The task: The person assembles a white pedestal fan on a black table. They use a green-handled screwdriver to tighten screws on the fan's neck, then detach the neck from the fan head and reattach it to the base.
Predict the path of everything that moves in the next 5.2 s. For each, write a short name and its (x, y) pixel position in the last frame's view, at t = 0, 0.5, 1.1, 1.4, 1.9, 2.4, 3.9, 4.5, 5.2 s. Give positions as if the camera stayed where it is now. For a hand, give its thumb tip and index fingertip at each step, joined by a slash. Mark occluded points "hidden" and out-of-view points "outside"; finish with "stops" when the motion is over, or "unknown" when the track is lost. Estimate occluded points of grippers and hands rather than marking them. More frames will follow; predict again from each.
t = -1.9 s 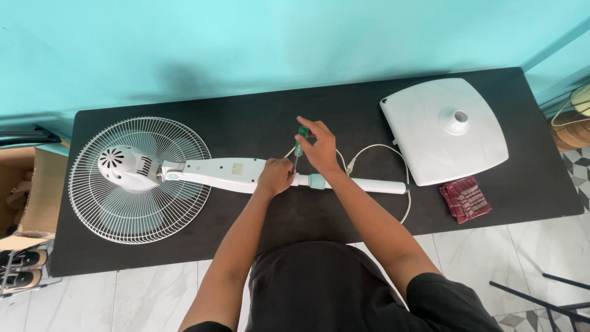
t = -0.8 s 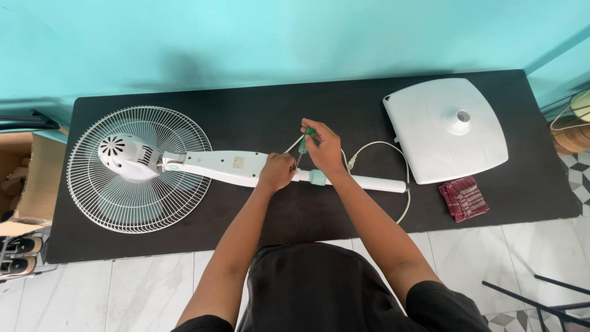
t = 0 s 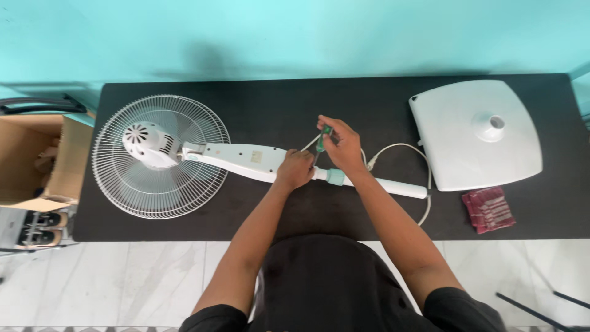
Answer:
green-handled screwdriver: (321, 145) (325, 142) (326, 150) (326, 150) (326, 151) (322, 154) stops
white pedestal fan with pole: (232, 158) (228, 157) (238, 158) (235, 162) (234, 164) (233, 168) stops
left hand: (313, 168)/(309, 164) (310, 170)/(307, 167) (317, 171)/(315, 170) (316, 177)/(313, 175) (300, 198)/(310, 176) (302, 191)/(304, 175) (319, 183)/(317, 181) stops
right hand: (322, 133)/(319, 114) (327, 134)/(328, 116) (322, 137)/(325, 121) (325, 140)/(325, 125) (325, 143)/(325, 124) (320, 149)/(318, 129) (332, 146)/(332, 127) (334, 147)/(331, 132) (324, 148)/(325, 135)

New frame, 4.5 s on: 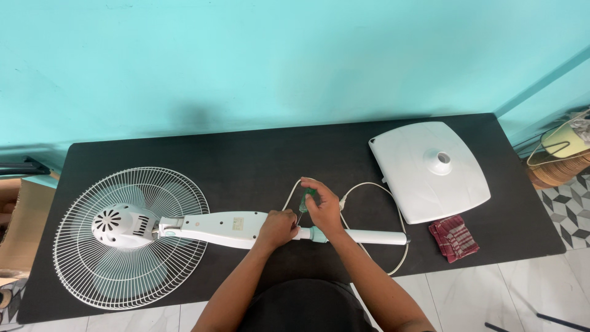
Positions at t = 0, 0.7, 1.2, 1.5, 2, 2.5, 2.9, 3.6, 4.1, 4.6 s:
right hand: (306, 196)/(303, 183) (297, 199)/(297, 187) (294, 196)/(297, 185) (298, 193)/(298, 177) (296, 195)/(298, 179) (293, 194)/(294, 181) (289, 195)/(290, 182) (292, 194)/(294, 176) (297, 191)/(301, 171) (295, 191)/(297, 176)

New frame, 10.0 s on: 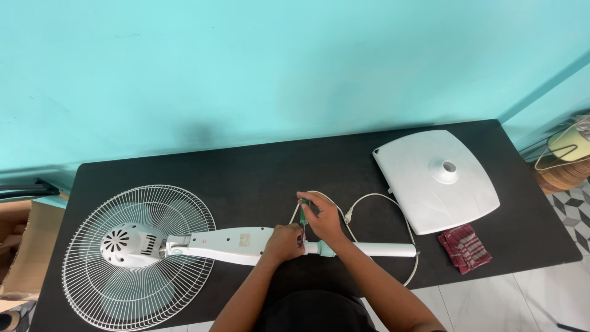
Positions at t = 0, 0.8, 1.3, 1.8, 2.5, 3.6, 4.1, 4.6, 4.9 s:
green-handled screwdriver: (303, 216) (307, 217) (307, 217) (310, 217) (307, 223) (313, 217) (314, 221) (306, 217) (304, 217)
right hand: (302, 205)/(299, 192) (305, 205)/(303, 191) (307, 205)/(305, 191) (314, 207)/(310, 194) (305, 213)/(307, 200) (311, 204)/(312, 191) (317, 195)/(320, 198) (309, 194)/(305, 196) (294, 207)/(302, 201)

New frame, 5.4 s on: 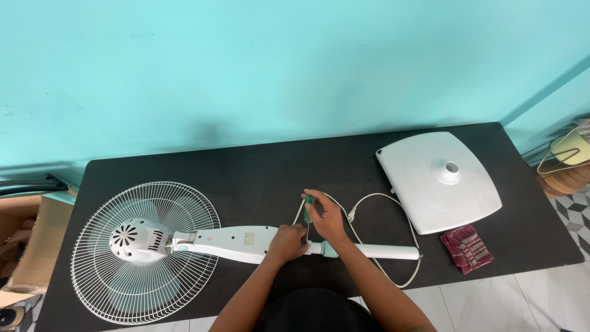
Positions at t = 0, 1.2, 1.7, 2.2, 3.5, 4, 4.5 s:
green-handled screwdriver: (308, 214) (307, 218) (308, 218) (311, 217) (311, 218) (299, 222) (308, 220)
white pedestal fan with pole: (223, 243) (223, 241) (223, 241) (223, 239) (226, 244) (207, 245) (221, 244)
left hand: (307, 246)/(302, 243) (307, 243)/(302, 241) (306, 242)/(303, 241) (305, 243)/(304, 239) (306, 244)/(303, 241) (293, 251)/(288, 247) (303, 247)/(302, 242)
right hand: (304, 206)/(305, 190) (303, 205)/(302, 194) (306, 205)/(305, 195) (312, 205)/(310, 194) (309, 206)/(308, 196) (299, 212)/(299, 202) (306, 209)/(306, 197)

